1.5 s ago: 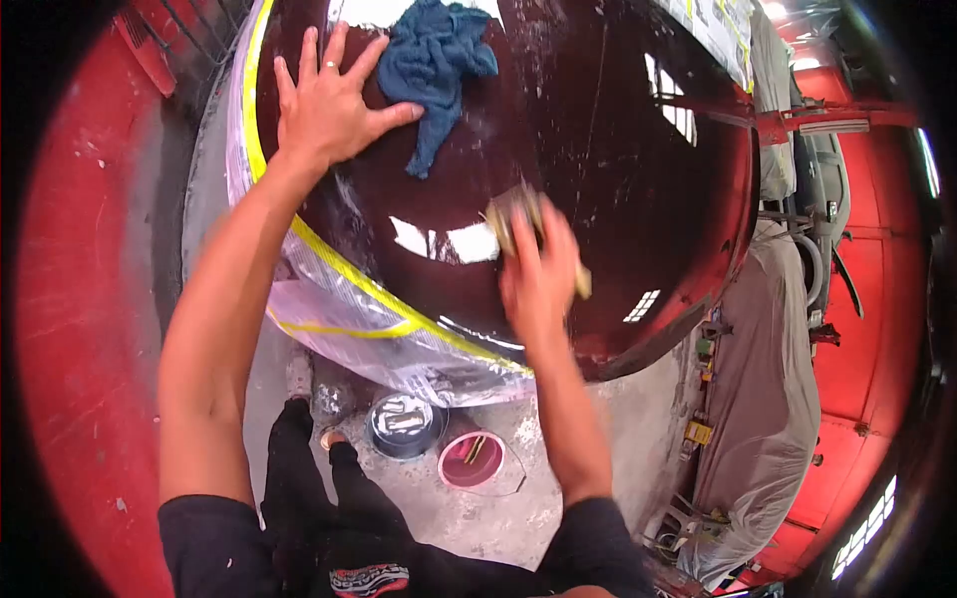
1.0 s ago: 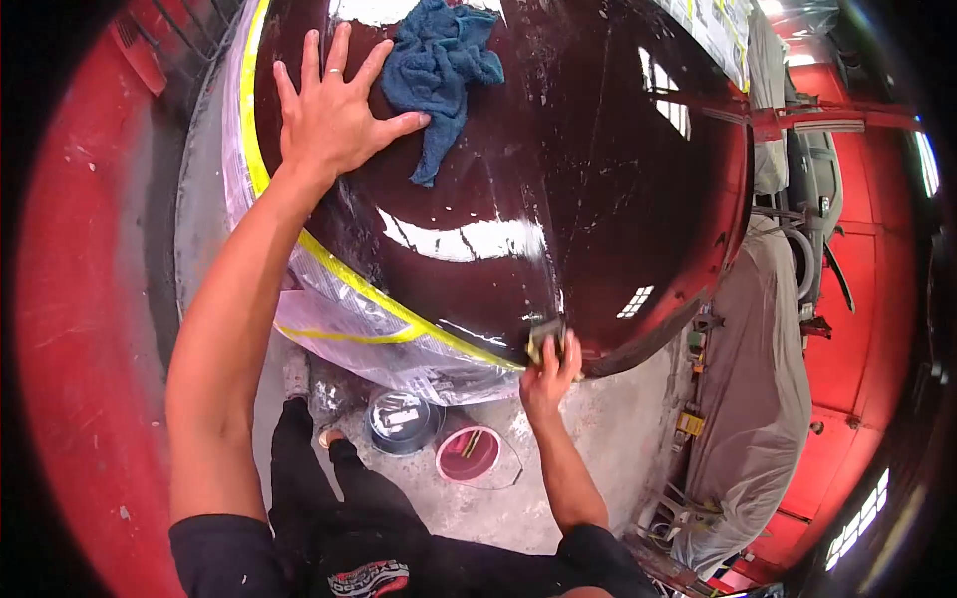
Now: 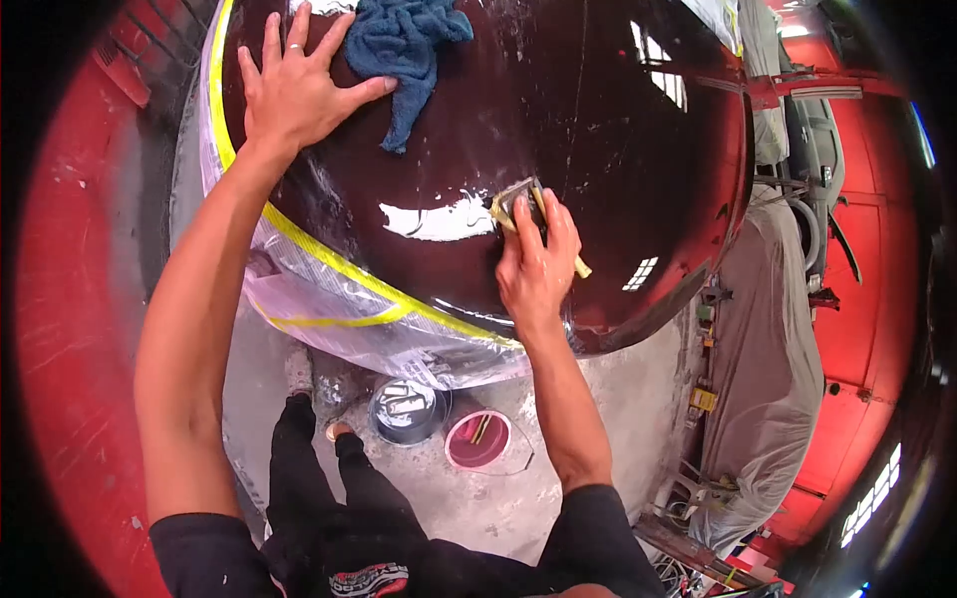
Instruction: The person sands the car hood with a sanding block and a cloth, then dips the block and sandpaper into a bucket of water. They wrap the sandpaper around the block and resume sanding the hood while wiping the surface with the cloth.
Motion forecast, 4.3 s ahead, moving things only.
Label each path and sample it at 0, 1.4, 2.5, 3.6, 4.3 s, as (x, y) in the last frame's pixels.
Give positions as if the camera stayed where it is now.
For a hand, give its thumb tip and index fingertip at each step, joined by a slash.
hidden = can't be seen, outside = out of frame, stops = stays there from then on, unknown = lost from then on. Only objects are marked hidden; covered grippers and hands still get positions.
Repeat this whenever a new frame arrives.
sanding block wrapped in yellow sandpaper: (526, 214) (500, 149) (482, 276) (435, 107) (469, 161)
blue cloth: (404, 45) (408, 28) outside stops
left hand: (377, 80)/(354, 7) (392, 105)/(389, 30) (352, 4)/outside stops
right hand: (514, 235)/(519, 196) (492, 165)/(493, 130) (476, 289)/(470, 258) (433, 142)/(428, 93) (470, 190)/(457, 148)

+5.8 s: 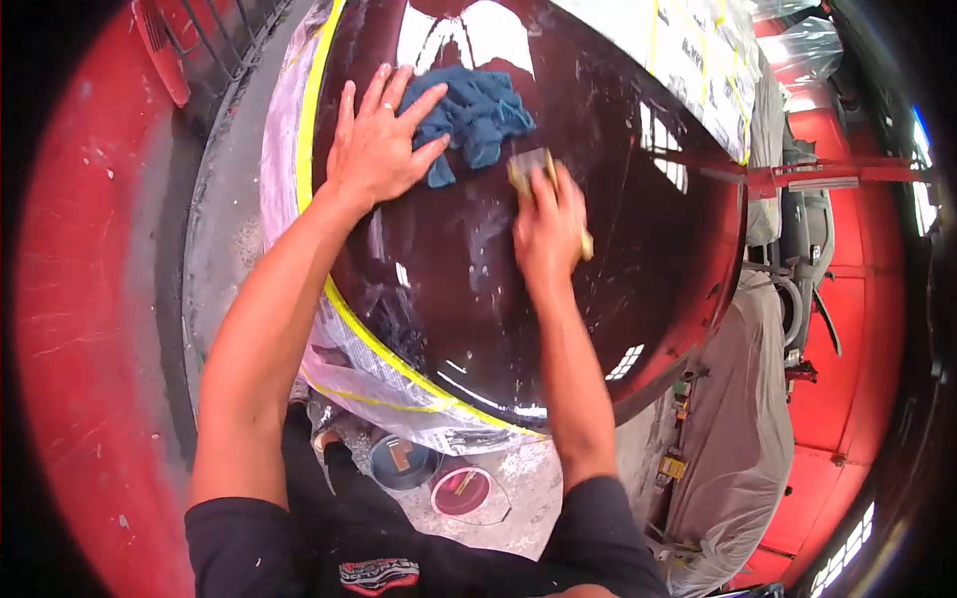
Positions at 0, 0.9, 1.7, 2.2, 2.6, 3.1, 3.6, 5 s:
sanding block wrapped in yellow sandpaper: (537, 179) (464, 212) (412, 248) (427, 316) (489, 351) (538, 377) (547, 382) (517, 411)
right hand: (529, 196)/(539, 168) (454, 233)/(463, 202) (411, 268)/(410, 236) (427, 331)/(420, 306) (477, 348)/(481, 329) (533, 367)/(538, 350) (540, 380)/(552, 360) (511, 411)/(515, 400)

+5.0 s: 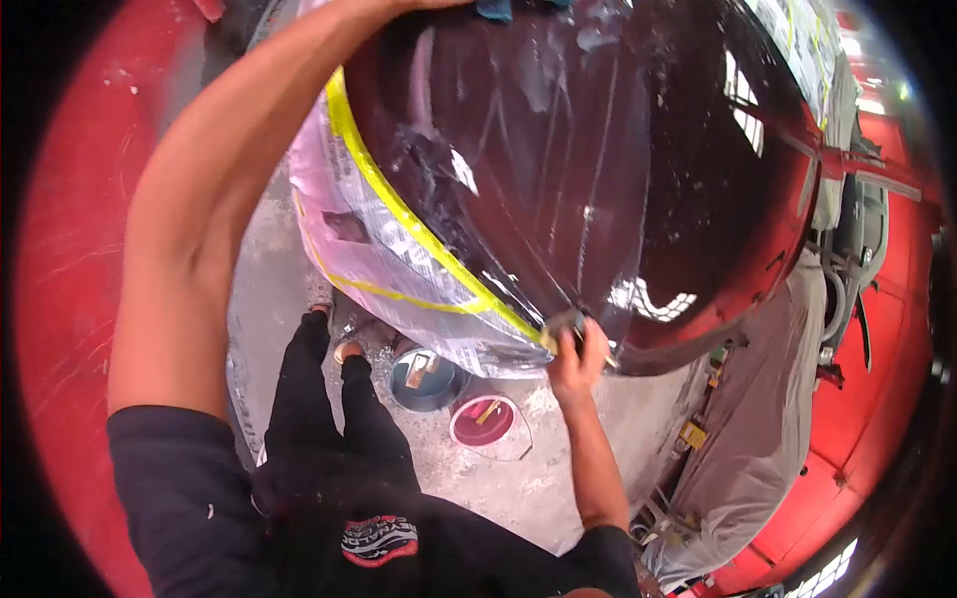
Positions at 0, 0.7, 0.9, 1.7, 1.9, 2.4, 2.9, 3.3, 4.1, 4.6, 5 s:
sanding block wrapped in yellow sandpaper: (567, 330) (388, 153) (469, 242) (407, 176) (430, 224) (554, 333) (525, 312) (499, 293) (603, 369) (484, 239) (450, 204)
right hand: (559, 330)/(566, 316) (406, 192)/(386, 158) (467, 253)/(453, 228) (405, 203)/(390, 178) (417, 228)/(405, 200) (551, 339)/(550, 325) unknown

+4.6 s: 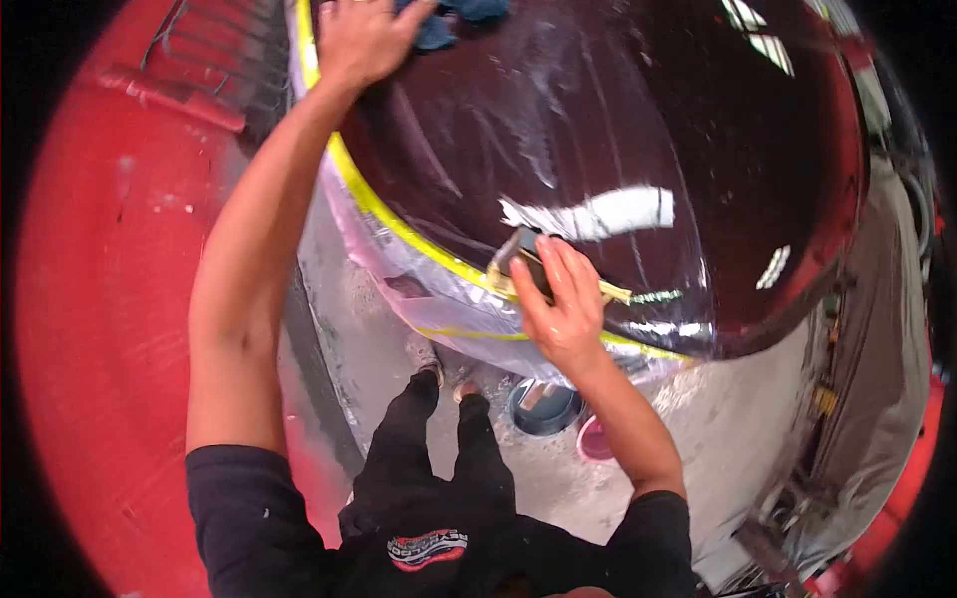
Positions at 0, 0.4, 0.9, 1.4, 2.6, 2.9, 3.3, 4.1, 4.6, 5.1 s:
sanding block wrapped in yellow sandpaper: (526, 263) (479, 242) (458, 231) (332, 78) (317, 91) (317, 76) (381, 182) (332, 116) (408, 198) (342, 131)
blue cloth: (456, 15) (456, 15) (456, 15) (456, 15) outside stops
left hand: (426, 1)/outside outside outside (300, 61)/(302, 38) (329, 89)/(313, 90) (327, 64)/(308, 66) (408, 181)/(369, 168) (360, 132)/(332, 122) (434, 197)/(393, 172) (376, 146)/(344, 134)
right hand: (532, 286)/(517, 260) (479, 256)/(458, 221) (468, 233)/(431, 198) (337, 108)/(337, 67) outside outside outside stops

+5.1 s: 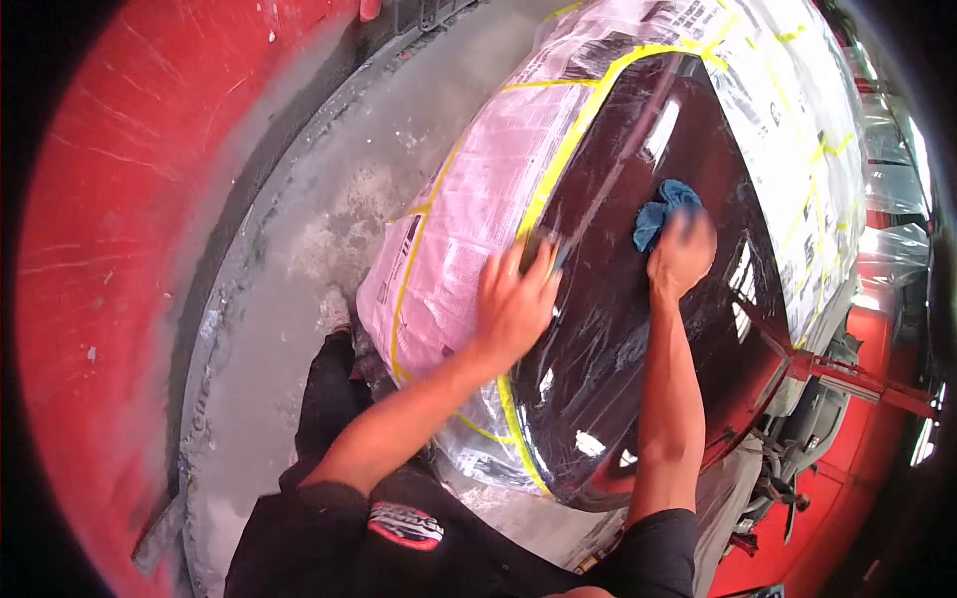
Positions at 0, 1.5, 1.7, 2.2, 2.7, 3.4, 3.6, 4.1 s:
sanding block wrapped in yellow sandpaper: (540, 254) (599, 148) (545, 269) (560, 230) (602, 150) (543, 254) (577, 190) (543, 264)
blue cloth: (667, 214) (671, 215) (670, 214) (649, 161) (711, 215) stops
left hand: (550, 295)/(539, 259) (606, 174)/(595, 145) (564, 278)/(560, 243) (574, 244)/(568, 211) (607, 179)/(596, 148) (548, 275)/(545, 238) (578, 225)/(571, 192) (555, 274)/(550, 240)
right hand: (678, 210)/(700, 208) (679, 212)/(702, 210) (678, 212)/(701, 210) (632, 162)/(650, 155) (687, 203)/(713, 201) (686, 205)/(714, 204) unknown

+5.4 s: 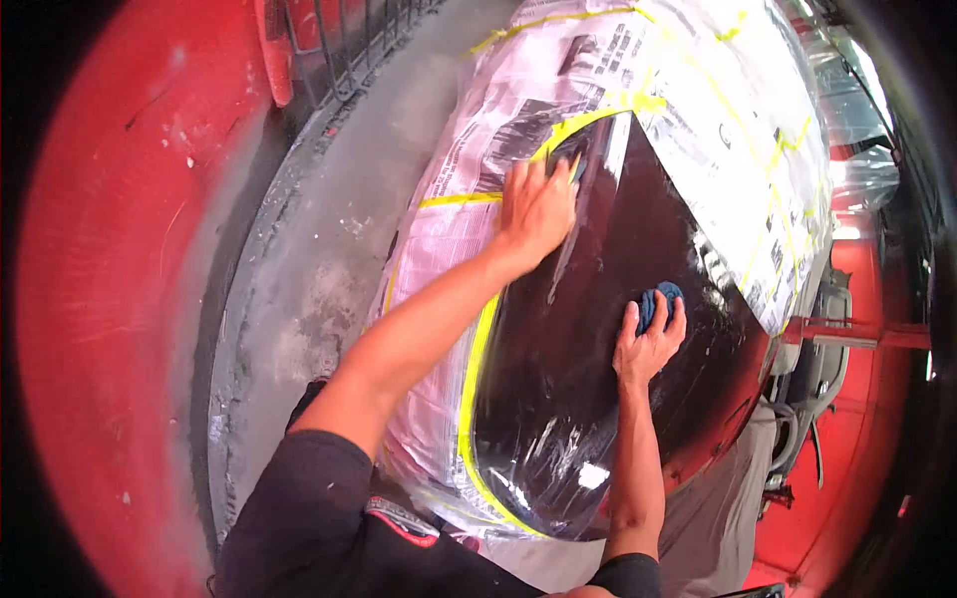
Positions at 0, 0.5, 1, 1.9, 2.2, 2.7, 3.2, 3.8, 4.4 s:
sanding block wrapped in yellow sandpaper: (564, 167) (509, 346) (544, 255) (569, 159) (564, 163) (538, 227) (544, 253) (569, 293) (630, 130)
left hand: (571, 184)/(560, 157) (520, 358)/(518, 324) (552, 270)/(552, 234) (572, 193)/(566, 161) (572, 188)/(562, 161) (543, 249)/(539, 217) (548, 283)/(552, 249) (569, 283)/(597, 262) (631, 150)/(640, 134)

